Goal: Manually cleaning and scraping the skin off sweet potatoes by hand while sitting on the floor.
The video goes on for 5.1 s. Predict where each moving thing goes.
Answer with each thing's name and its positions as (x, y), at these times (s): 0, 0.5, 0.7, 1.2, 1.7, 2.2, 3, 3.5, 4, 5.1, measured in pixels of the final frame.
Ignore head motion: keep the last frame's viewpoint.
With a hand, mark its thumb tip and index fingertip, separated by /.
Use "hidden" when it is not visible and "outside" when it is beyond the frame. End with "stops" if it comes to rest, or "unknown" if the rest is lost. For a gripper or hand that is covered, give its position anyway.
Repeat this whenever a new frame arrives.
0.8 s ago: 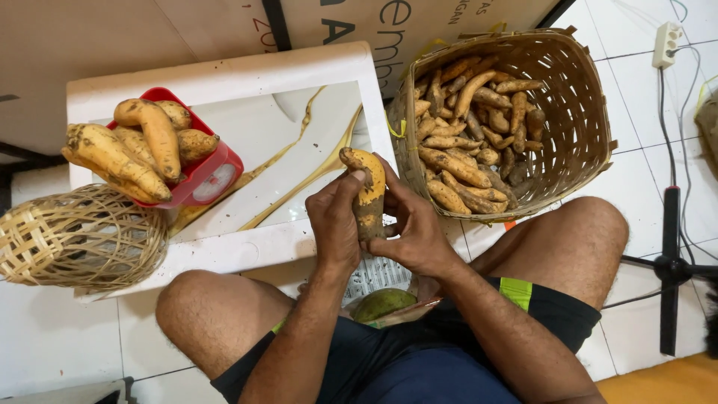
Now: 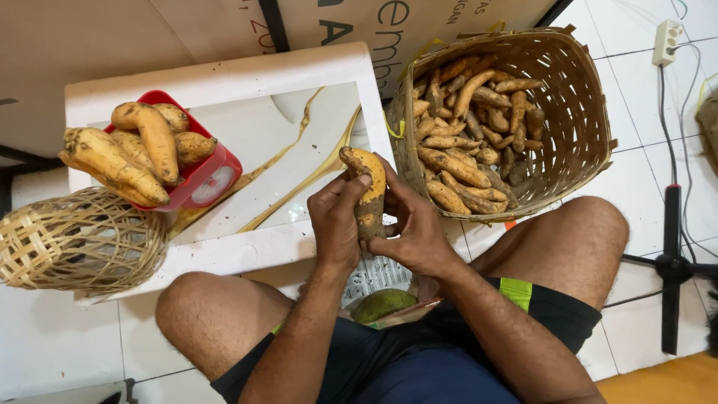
left hand: (364, 186)/(367, 191) (374, 192)/(376, 175) (366, 189)/(372, 177) (370, 194)/(375, 178) (366, 188)/(372, 174) (373, 190)/(376, 170) (322, 163)/(335, 175) (337, 176)/(339, 147) (371, 194)/(370, 166) (369, 187)/(366, 172)
right hand: (367, 241)/(376, 158) (375, 237)/(387, 156) (370, 235)/(384, 154) (372, 236)/(385, 154) (373, 236)/(384, 155) (371, 234)/(384, 155) (373, 231)/(397, 152) (367, 231)/(390, 151) (363, 225)/(389, 153) (359, 228)/(389, 159)

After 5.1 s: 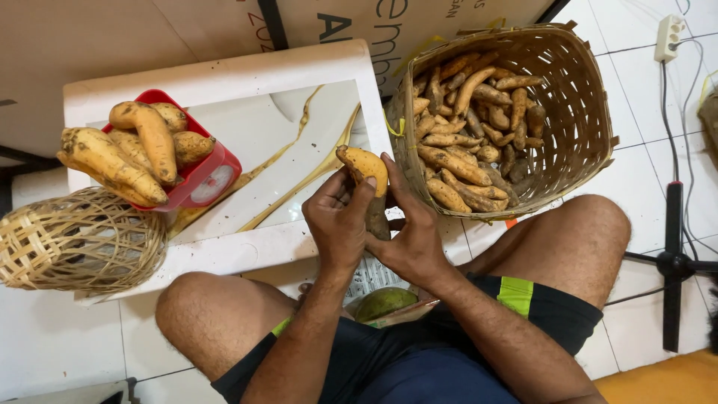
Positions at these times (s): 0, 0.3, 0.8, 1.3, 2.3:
left hand: (366, 187)/(364, 172) (350, 180)/(353, 169) (366, 189)/(370, 176) (358, 193)/(361, 195) (356, 189)/(364, 193)
right hand: (357, 229)/(386, 159) (366, 236)/(389, 153) (365, 239)/(383, 158) stops

